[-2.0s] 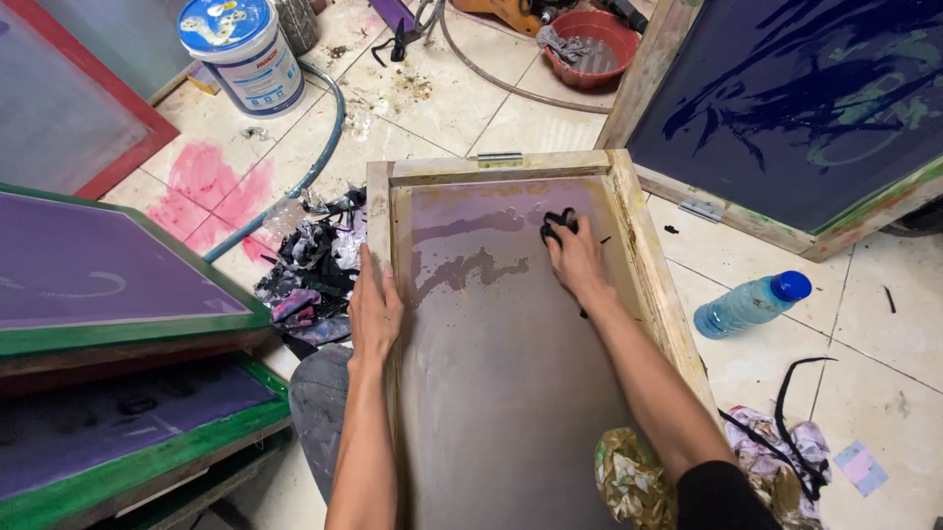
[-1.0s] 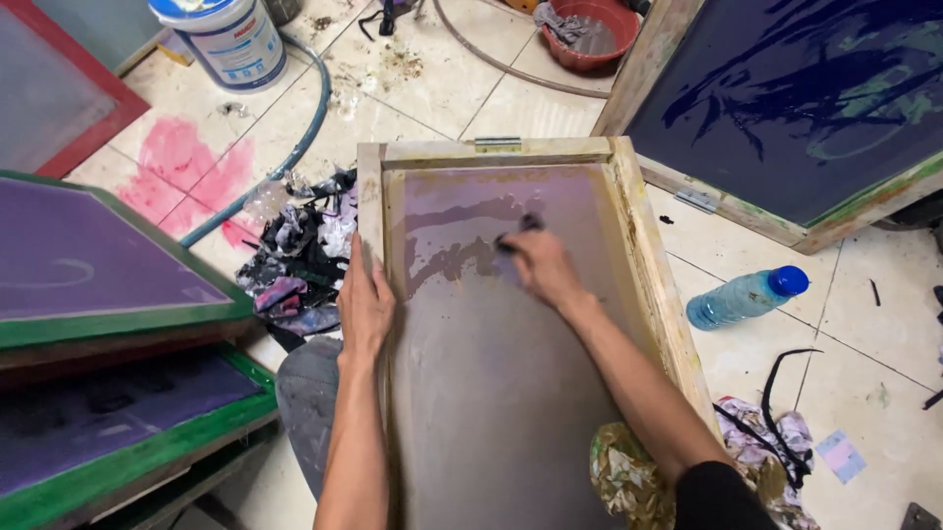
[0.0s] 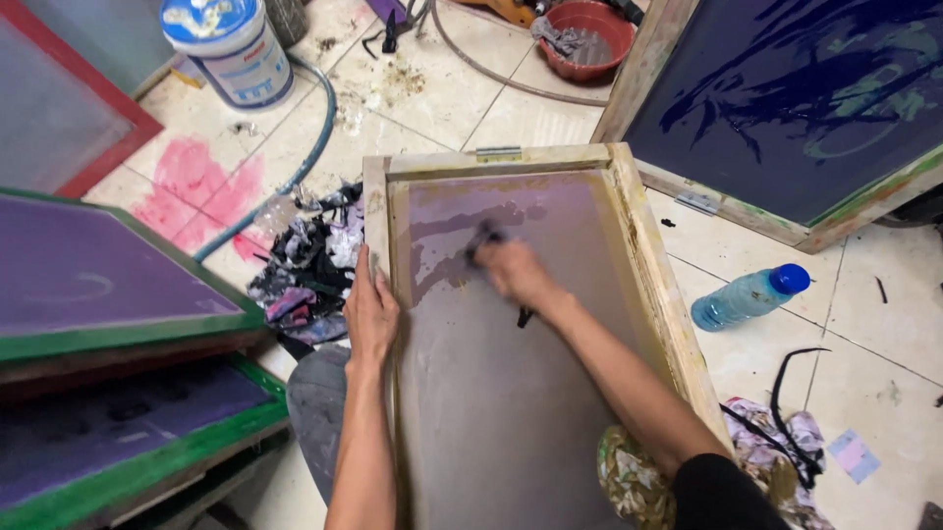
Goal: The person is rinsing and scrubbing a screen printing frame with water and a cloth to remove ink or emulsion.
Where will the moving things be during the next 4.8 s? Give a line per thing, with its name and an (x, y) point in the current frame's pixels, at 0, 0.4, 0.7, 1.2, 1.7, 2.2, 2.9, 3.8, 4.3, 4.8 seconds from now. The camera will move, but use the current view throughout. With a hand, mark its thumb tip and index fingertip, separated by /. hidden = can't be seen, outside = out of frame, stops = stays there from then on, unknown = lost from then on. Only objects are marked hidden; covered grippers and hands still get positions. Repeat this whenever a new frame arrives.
black scrubbing cloth: (485, 244) (523, 238) (523, 251) (493, 284) (517, 246) (475, 268) (471, 243) (447, 271) (470, 258) (478, 265)
right hand: (487, 264)/(476, 257) (505, 266)/(506, 272) (506, 279)/(508, 277) (497, 299)/(491, 297) (501, 265)/(497, 255) (478, 287)/(467, 273) (468, 263)/(461, 256) (445, 284)/(440, 283) (465, 279)/(454, 275) (471, 292)/(465, 282)

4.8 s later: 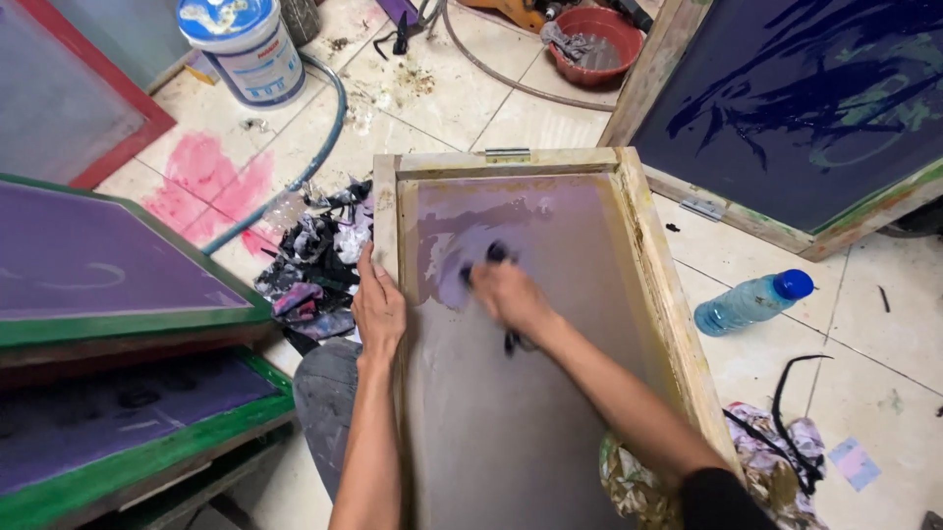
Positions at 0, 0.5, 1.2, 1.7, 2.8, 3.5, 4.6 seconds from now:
black scrubbing cloth: (485, 265) (438, 272) (426, 294) (464, 272) (426, 308) (434, 348) (457, 252)
left hand: (376, 269)/(370, 241) (375, 267)/(370, 240) (374, 266)/(369, 238) (376, 265)/(370, 239) (355, 257)/(361, 237) (370, 256)/(366, 238) (372, 257)/(367, 239)
right hand: (478, 292)/(472, 282) (428, 287)/(419, 287) (437, 311)/(428, 310) (451, 289)/(446, 286) (418, 340)/(414, 334) (441, 367)/(427, 358) (447, 281)/(445, 277)

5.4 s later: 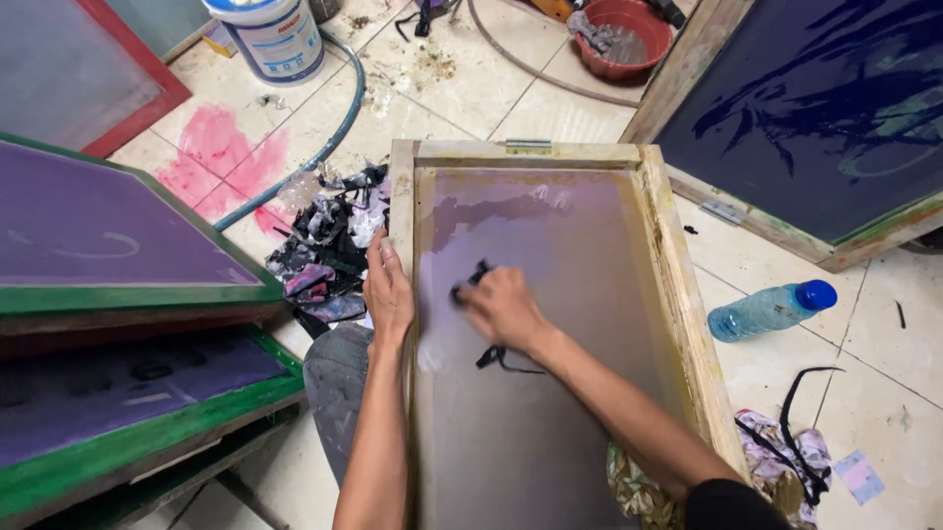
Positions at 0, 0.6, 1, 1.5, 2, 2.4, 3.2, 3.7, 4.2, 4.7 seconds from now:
black scrubbing cloth: (470, 286) (454, 277) (478, 320) (507, 277) (523, 281) (573, 285) (497, 273) (582, 200) (564, 206) (559, 200)
left hand: (386, 246)/(384, 225) (380, 249)/(384, 229) (378, 245)/(385, 226) (374, 245)/(382, 224) (371, 245)/(380, 224) (375, 245)/(384, 224) (367, 248)/(380, 225) (384, 246)/(374, 226) (380, 243)/(377, 223) (409, 252)/(386, 227)
right hand: (466, 310)/(461, 297) (443, 303)/(436, 288) (466, 348)/(456, 331) (505, 288)/(500, 277) (517, 292)/(521, 287) (569, 300)/(567, 288) (506, 281)/(511, 271) (579, 207)/(581, 198) (565, 213)/(560, 200) (559, 208)/(554, 196)

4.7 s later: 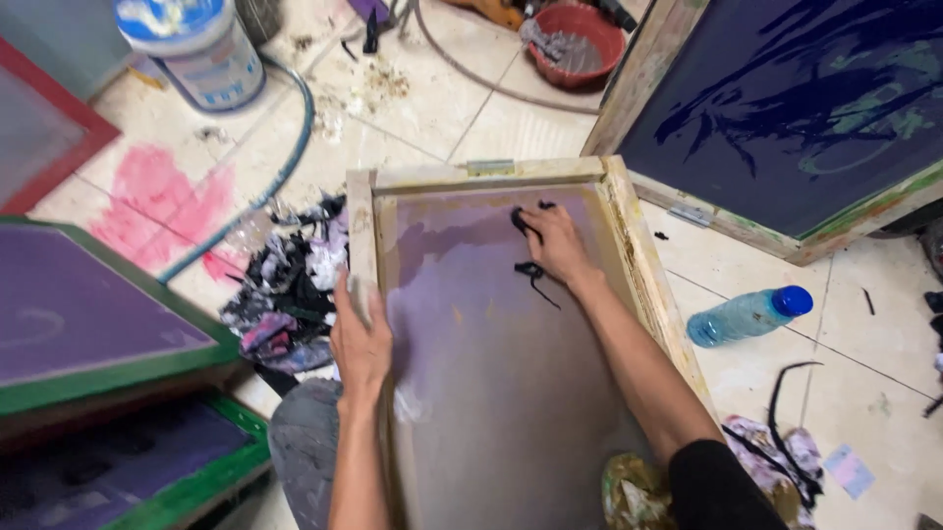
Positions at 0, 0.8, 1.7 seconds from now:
black scrubbing cloth: (528, 219) (504, 210) (523, 222)
left hand: (372, 295)/(345, 268) (440, 318)/(438, 284) (436, 317)/(429, 282)
right hand: (529, 227)/(522, 215) (513, 221)/(499, 216) (518, 238)/(506, 234)

